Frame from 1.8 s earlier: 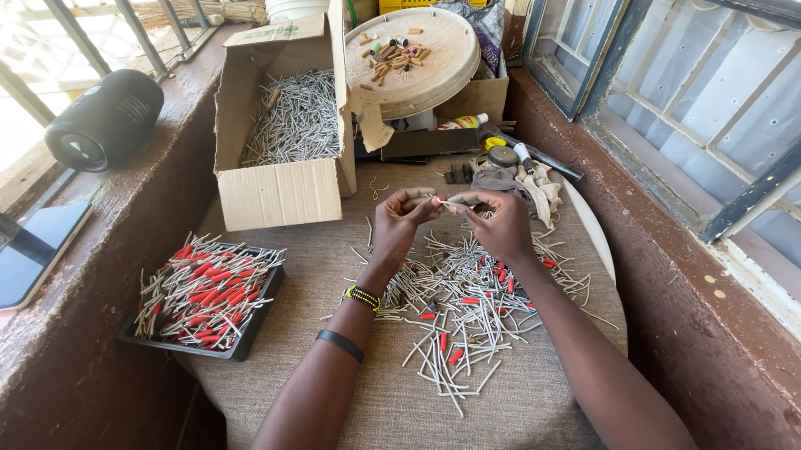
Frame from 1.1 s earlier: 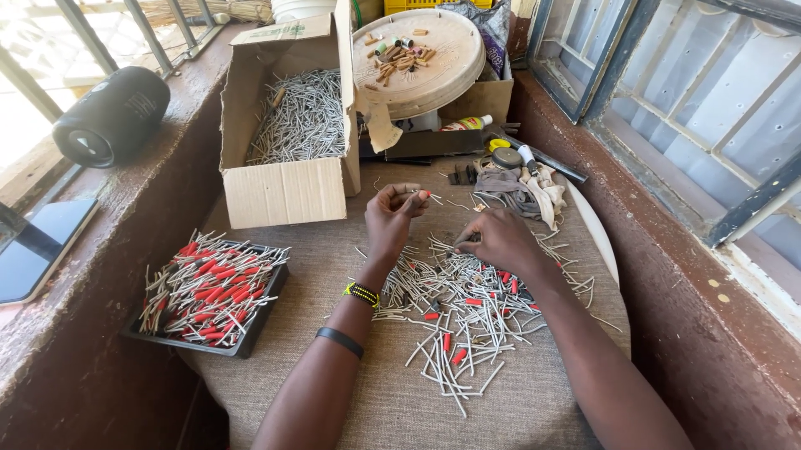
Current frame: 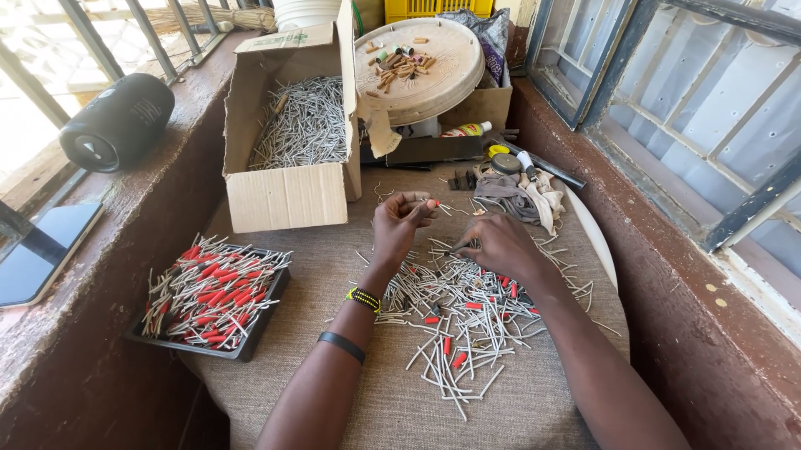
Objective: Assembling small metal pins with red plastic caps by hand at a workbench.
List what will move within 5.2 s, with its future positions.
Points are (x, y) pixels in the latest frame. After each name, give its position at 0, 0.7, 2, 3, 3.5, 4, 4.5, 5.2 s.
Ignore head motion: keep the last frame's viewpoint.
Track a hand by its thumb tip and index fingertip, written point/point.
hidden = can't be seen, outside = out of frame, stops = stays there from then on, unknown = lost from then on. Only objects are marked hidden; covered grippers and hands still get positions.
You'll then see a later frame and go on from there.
red plastic cap with metal pins: (433, 204) (430, 201) (447, 209) (451, 213) (453, 216) (332, 196) hidden hidden
left hand: (435, 202)/(429, 197) (429, 200)/(428, 194) (446, 211)/(440, 204) (454, 217)/(451, 205) (454, 222)/(453, 210) (337, 199)/(326, 190) (144, 301)/(135, 300) (144, 305)/(144, 295)
right hand: (463, 254)/(465, 249) (452, 257)/(459, 258) (460, 214)/(463, 202) (455, 222)/(464, 202) (459, 224)/(472, 220) (462, 207)/(463, 204) (447, 229)/(447, 227) (450, 233)/(447, 232)

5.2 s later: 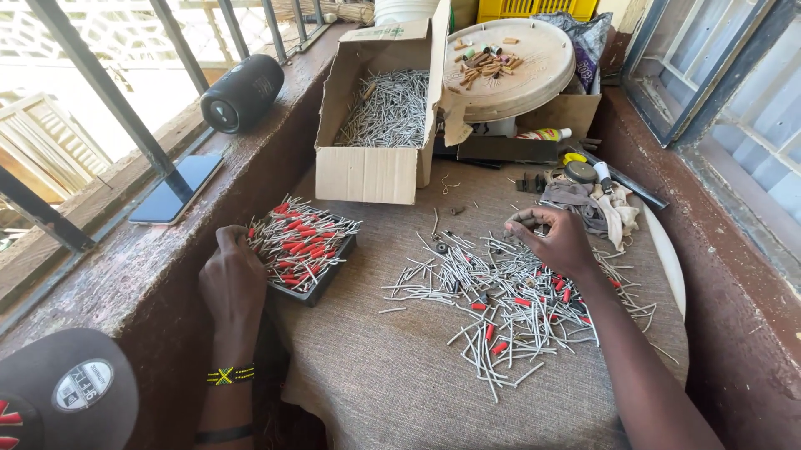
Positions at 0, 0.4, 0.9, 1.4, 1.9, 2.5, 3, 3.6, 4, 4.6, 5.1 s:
left hand: (242, 242)/(242, 234) (306, 228)/(313, 216) (449, 242)/(461, 235) (481, 252)/(482, 253) (486, 260)/(485, 251) (490, 220)/(493, 219) (502, 226)/(502, 229) (497, 229)/(500, 219) (496, 224)/(500, 226) (501, 206)/(500, 203) (503, 210)/(499, 200)
right hand: (512, 226)/(509, 225) (512, 230)/(510, 225) (500, 261)/(493, 245) (519, 239)/(517, 233) (527, 234)/(527, 225) (538, 220)/(536, 212) (511, 219)/(507, 211) (527, 213)/(524, 202) (516, 216)/(511, 205) (501, 223)/(501, 211) (510, 214)/(509, 205)

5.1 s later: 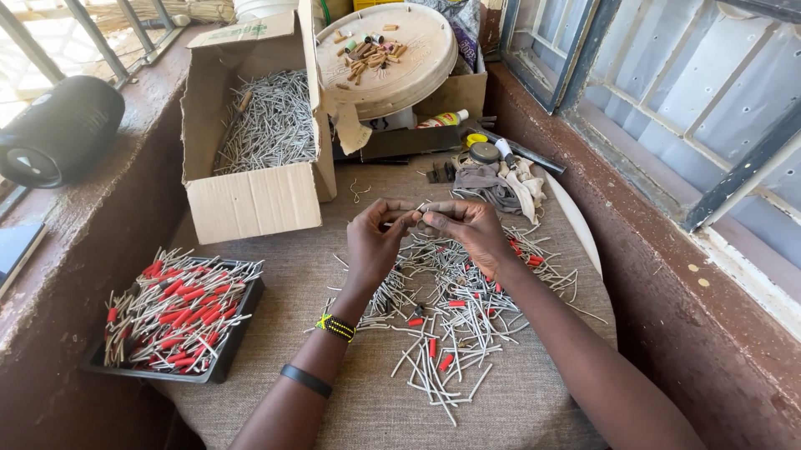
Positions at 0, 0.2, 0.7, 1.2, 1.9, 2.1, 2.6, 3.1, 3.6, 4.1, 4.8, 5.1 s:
small black plastic cap: (419, 307) (419, 307) (419, 307) (419, 307) (410, 238) (406, 224) (402, 214) (404, 216) (412, 220) (407, 212) stops
bent metal pin: hidden hidden hidden hidden hidden (427, 224) (421, 212) (422, 211) (424, 217) (421, 207) (406, 198) (410, 205)
left hand: (419, 216)/(412, 206) (418, 219)/(416, 199) (419, 231)/(433, 207) (424, 307)/(439, 292) (412, 238)/(417, 227) (406, 225)/(407, 218) (399, 217)/(401, 210) (403, 217)/(403, 210) (409, 218)/(410, 204) (404, 216)/(405, 207) (393, 209)/(399, 201) (396, 211)/(403, 205)
right hand: (427, 219)/(424, 208) (426, 225)/(425, 213) (429, 216)/(433, 200) (441, 220)/(441, 206) (450, 247)/(445, 243) (443, 226)/(439, 219) (440, 211)/(438, 204) (441, 212)/(438, 205) (432, 227)/(423, 217) (438, 209)/(431, 202) (444, 246)/(444, 244) (445, 239)/(445, 235)

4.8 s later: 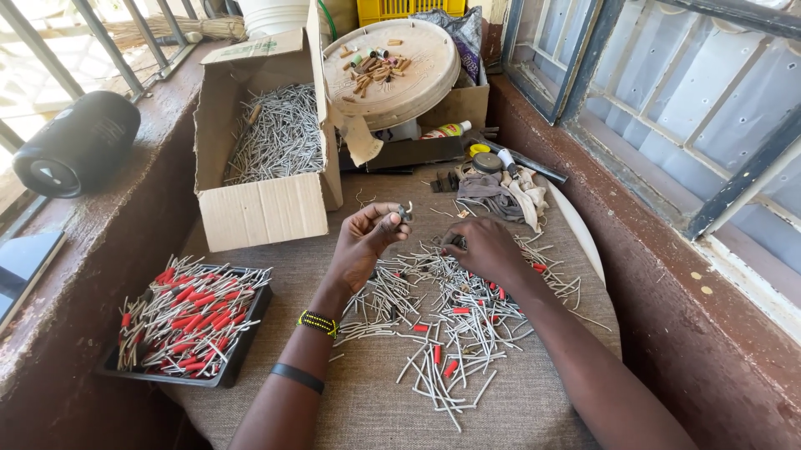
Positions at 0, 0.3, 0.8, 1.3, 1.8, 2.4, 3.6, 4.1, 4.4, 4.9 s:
bent metal pin: (411, 206) (414, 213) (419, 216) (425, 220) (423, 219) (421, 220) (413, 204) hidden hidden hidden
left hand: (397, 217)/(403, 210) (400, 220)/(407, 213) (404, 219)/(410, 213) (407, 222)/(411, 215) (407, 220)/(411, 211) (406, 221)/(411, 215) (396, 213)/(399, 206) (166, 257)/(175, 258) (339, 246)/(365, 246) (399, 256)/(414, 259)
right hand: (448, 254)/(448, 252) (449, 247)/(448, 243) (449, 216)/(447, 205) (446, 221)/(443, 213) (447, 219)/(444, 210) (447, 220)/(441, 212) (454, 213)/(446, 206) (453, 222)/(448, 215) (462, 213)/(458, 203) (461, 229)/(457, 225)

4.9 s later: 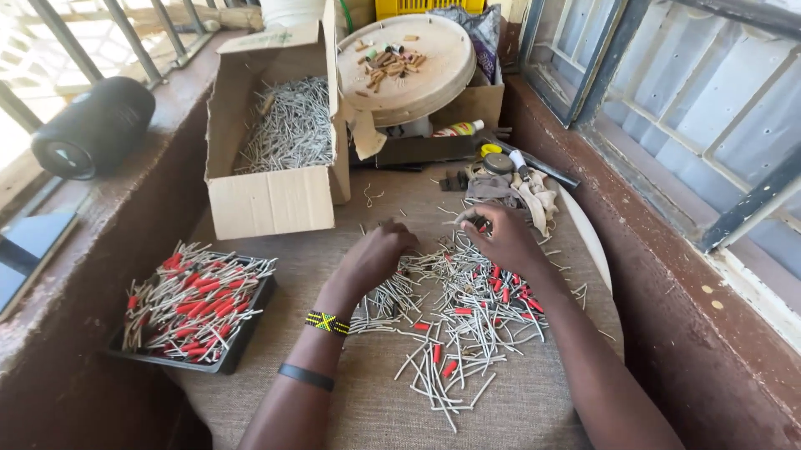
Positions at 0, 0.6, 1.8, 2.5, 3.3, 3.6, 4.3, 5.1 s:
left hand: (403, 250)/(417, 255) (425, 249)/(422, 245) (412, 223)/(417, 222) (387, 246)/(384, 246) (403, 259)/(401, 253) (415, 284)/(417, 274) (404, 224)/(403, 213) (408, 216)/(407, 198)
right hand: (465, 226)/(462, 223) (447, 253)/(447, 245) (466, 210)/(463, 211) (463, 219)/(458, 217) (454, 222)/(452, 216) (459, 220)/(456, 214) (458, 213)/(456, 206) (454, 218)/(447, 214)

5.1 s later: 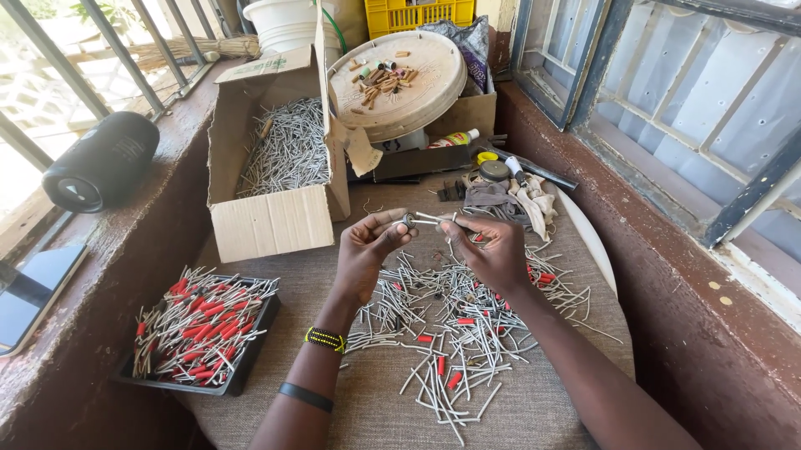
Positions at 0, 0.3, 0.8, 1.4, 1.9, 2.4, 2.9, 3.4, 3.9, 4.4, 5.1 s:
small bunch of metal pins: (432, 220) (434, 231) (435, 230) (432, 238) (434, 231) (434, 230) (434, 234) (431, 237) (430, 248) (424, 229) hidden
small black plastic cap: (407, 220) (411, 229) (412, 230) (409, 233) (406, 227) (412, 228) (416, 234) (418, 232) (419, 247) (397, 231) hidden
left hand: (406, 229)/(404, 211) (413, 235)/(412, 217) (414, 236)/(414, 221) (415, 236)/(414, 219) (407, 233)/(408, 216) (412, 234)/(411, 217) (424, 240)/(421, 229) (417, 238)/(415, 224) (420, 251)/(421, 238) (401, 240)/(397, 225) (239, 291)/(235, 271)
right hand: (450, 228)/(444, 224) (449, 232)/(444, 226) (451, 234)/(443, 232) (440, 246)/(437, 260) (437, 237)/(436, 224) (448, 233)/(446, 223) (443, 230)/(440, 223) (433, 246)/(432, 237) (440, 245)/(435, 240) (443, 225)/(440, 222) (437, 266)/(425, 259)

